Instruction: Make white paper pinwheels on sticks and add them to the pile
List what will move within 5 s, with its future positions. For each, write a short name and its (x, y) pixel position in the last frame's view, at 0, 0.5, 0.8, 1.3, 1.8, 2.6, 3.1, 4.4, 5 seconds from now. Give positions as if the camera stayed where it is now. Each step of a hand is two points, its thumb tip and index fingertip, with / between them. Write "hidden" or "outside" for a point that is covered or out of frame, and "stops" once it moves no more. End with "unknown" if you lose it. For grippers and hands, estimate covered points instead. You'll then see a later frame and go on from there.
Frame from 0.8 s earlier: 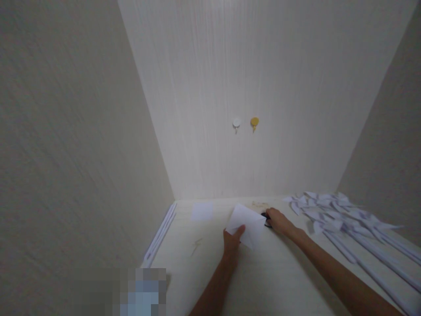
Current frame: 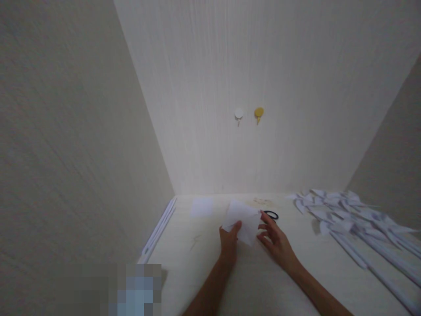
white paper pinwheel sheet: (242, 222) (245, 222) (245, 222) (252, 223) (253, 226) (256, 238) (256, 240) (248, 226) (246, 222)
left hand: (240, 221)/(238, 220) (244, 223)/(241, 221) (243, 221)/(241, 222) (248, 225)/(244, 226) (250, 227)/(243, 227) (255, 235)/(253, 238) (253, 239)/(252, 239) (245, 224)/(243, 222) (243, 221)/(241, 219)
right hand: (258, 233)/(259, 214) (255, 240)/(254, 239) (256, 233)/(257, 236) (258, 228)/(258, 232) (258, 228)/(258, 232) (259, 235)/(262, 239) (260, 240)/(263, 241) (265, 230)/(261, 220) (255, 239)/(251, 233)

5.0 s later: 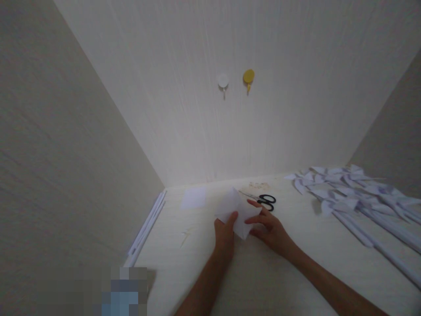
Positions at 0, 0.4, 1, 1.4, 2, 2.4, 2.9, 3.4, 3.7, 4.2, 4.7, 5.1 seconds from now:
white paper pinwheel sheet: (239, 212) (242, 211) (245, 213) (245, 214) (246, 214) (248, 215) (249, 218) (251, 227) (254, 239) (256, 247) (250, 228) (238, 215)
left hand: (236, 211)/(234, 209) (240, 214)/(239, 214) (246, 217)/(245, 217) (246, 217)/(243, 216) (246, 218)/(241, 217) (248, 218)/(245, 215) (248, 220)/(245, 219) unknown
right hand: (249, 230)/(246, 224) (250, 221)/(252, 225) (252, 217)/(255, 223) (252, 216)/(256, 223) (252, 216)/(256, 223) (253, 216)/(257, 212) (253, 218)/(253, 219) (258, 229)/(253, 226) (260, 239)/(255, 239) (262, 246)/(260, 245) (265, 210)/(260, 197) (260, 223)/(253, 221)

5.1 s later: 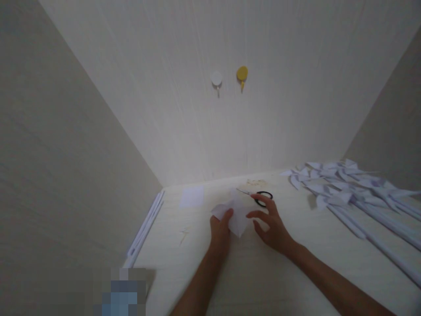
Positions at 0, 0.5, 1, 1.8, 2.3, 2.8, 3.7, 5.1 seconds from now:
white paper pinwheel sheet: (235, 212) (237, 210) (241, 212) (243, 212) (244, 214) (246, 216) (252, 240) (248, 220)
left hand: (232, 209)/(231, 207) (235, 211)/(236, 212) (241, 214)/(242, 215) (243, 215)/(244, 218) (243, 217)/(245, 220) (248, 221)/(246, 220) (250, 239)/(243, 240) (246, 221)/(248, 224)
right hand: (256, 220)/(249, 218) (249, 218)/(249, 220) (249, 214)/(250, 219) (248, 214)/(250, 220) (248, 215)/(258, 210) (249, 218)/(260, 209) (256, 243)/(249, 221) (249, 220)/(250, 199)

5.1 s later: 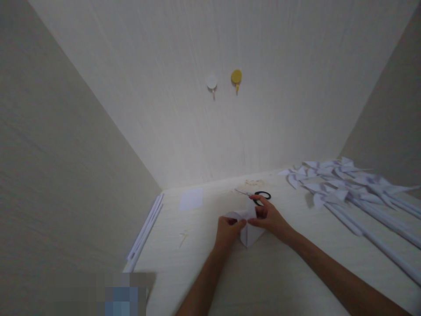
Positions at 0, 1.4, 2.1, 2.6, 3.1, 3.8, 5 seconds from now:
white paper pinwheel sheet: (247, 220) (237, 212) (241, 212) (242, 212) (242, 211) (241, 212) (245, 214)
left hand: (245, 221)/(247, 224) (237, 215)/(238, 212) (241, 217)/(242, 213) (242, 218)/(242, 213) (243, 218)/(243, 214) (242, 218)/(241, 215) (244, 219)/(245, 226)
right hand: (248, 221)/(249, 199) (246, 219)/(247, 222) (246, 215)/(249, 220) (246, 215)/(250, 221) (247, 215)/(250, 221) (248, 214)/(254, 208) (247, 217)/(254, 206)

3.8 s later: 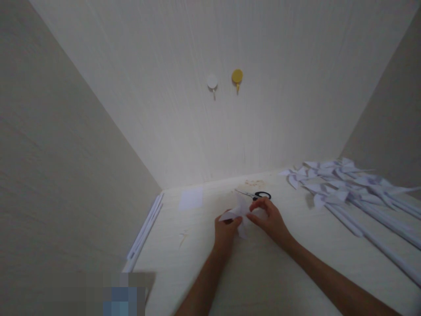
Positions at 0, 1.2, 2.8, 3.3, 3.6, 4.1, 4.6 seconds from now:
white paper pinwheel sheet: (241, 212) (244, 214) hidden hidden hidden (223, 206) (233, 208)
thin wooden toothpick: (182, 241) (182, 241) (182, 241) (205, 222) (219, 212) (240, 195) (252, 212)
left hand: (241, 219)/(241, 215) (244, 219)/(245, 227) unknown
right hand: (248, 215)/(254, 208) (247, 217)/(254, 206) (180, 236)/(178, 239) (183, 249)/(183, 253) (183, 231)/(186, 234) (248, 202)/(246, 198) (248, 215)/(250, 218)

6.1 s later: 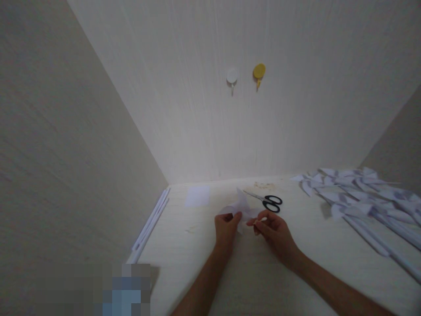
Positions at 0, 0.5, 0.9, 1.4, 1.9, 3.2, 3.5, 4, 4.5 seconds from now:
white paper pinwheel sheet: (241, 209) (242, 209) (242, 210) (242, 209) (248, 213) (249, 214) (250, 216) (248, 212) (248, 212)
left hand: (241, 213)/(240, 223) (241, 212)/(239, 224) (242, 212)/(241, 224) (243, 213)/(244, 221) (247, 216)/(248, 225) (248, 219)/(248, 227) (252, 222)/(253, 228) (247, 216)/(247, 222) (248, 217)/(248, 220)
right hand: (255, 223)/(259, 222) (255, 221)/(260, 223) (257, 222)/(260, 223) (264, 220)/(256, 208) (258, 220)/(261, 225) (255, 222)/(261, 233) (256, 221)/(261, 232) (256, 223)/(255, 228) (255, 223)/(254, 228)

